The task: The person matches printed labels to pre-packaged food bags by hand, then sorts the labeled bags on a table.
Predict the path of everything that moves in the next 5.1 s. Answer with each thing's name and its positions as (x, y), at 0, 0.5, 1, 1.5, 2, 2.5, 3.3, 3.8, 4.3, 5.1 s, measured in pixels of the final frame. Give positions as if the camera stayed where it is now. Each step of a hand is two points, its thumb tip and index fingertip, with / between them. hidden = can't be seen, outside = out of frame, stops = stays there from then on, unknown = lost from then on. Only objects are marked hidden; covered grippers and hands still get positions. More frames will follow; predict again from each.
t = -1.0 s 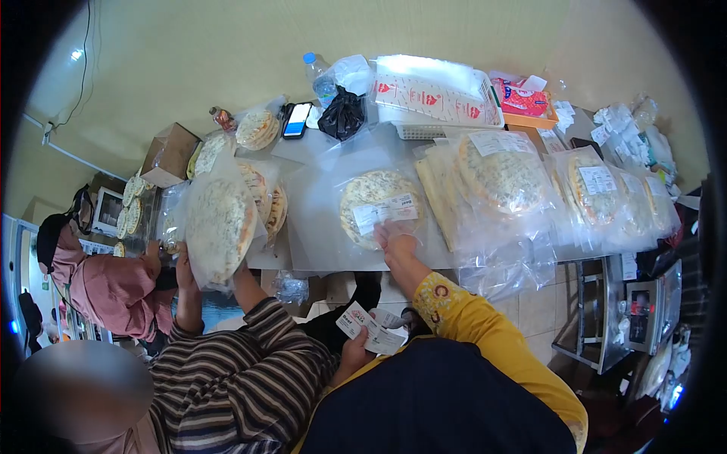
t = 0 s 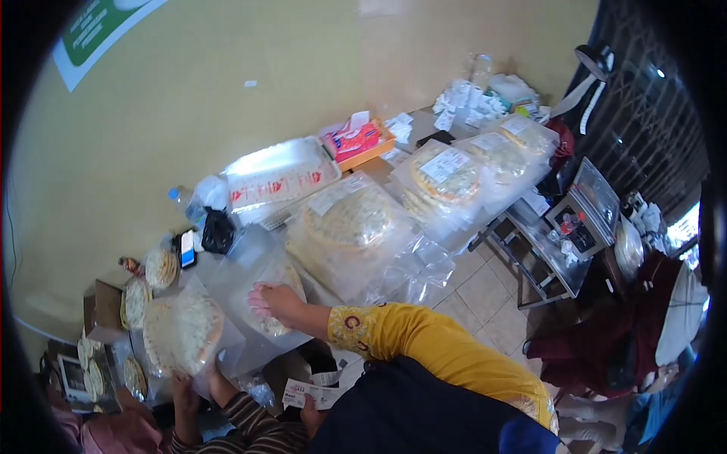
labeled pizza in clear plastic bag: (274, 297) (433, 229) (504, 153) (500, 153) (496, 148) stops
bunch of white printed labels: (317, 389) (325, 381) (378, 361) (411, 324) (385, 354) (372, 367) (363, 318) (383, 290) (356, 328) (336, 358)
left hand: (302, 391)/(309, 381) (291, 314)/(288, 310) (336, 317)/(332, 315) (419, 325)/(420, 318) (392, 357)/(395, 343) (366, 367)/(373, 348) (350, 312)/(364, 294) (366, 283)/(386, 270) (346, 321)/(355, 302) (317, 362)/(346, 333)
right hand: (258, 291)/(253, 289) (462, 170)/(439, 171) (529, 131)/(519, 128) (533, 139)/(522, 137) (538, 183)/(533, 179) (400, 336)/(394, 325) (382, 293)/(379, 283) (406, 267)/(395, 263) (386, 299)/(386, 295) (354, 370)/(354, 366)

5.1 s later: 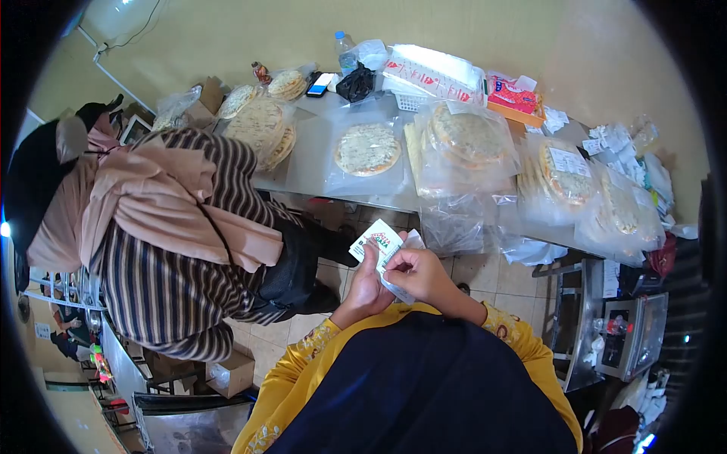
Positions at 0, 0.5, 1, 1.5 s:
bunch of white printed labels: (383, 253) (426, 239) (445, 234) (406, 248)
left hand: (364, 243)/(408, 238) (409, 231)/(442, 224) (425, 221)/(448, 209) (407, 248)/(406, 240)
right hand: (390, 276)/(391, 272) (432, 260)/(439, 256) (459, 236)/(458, 223) (422, 238)/(426, 237)

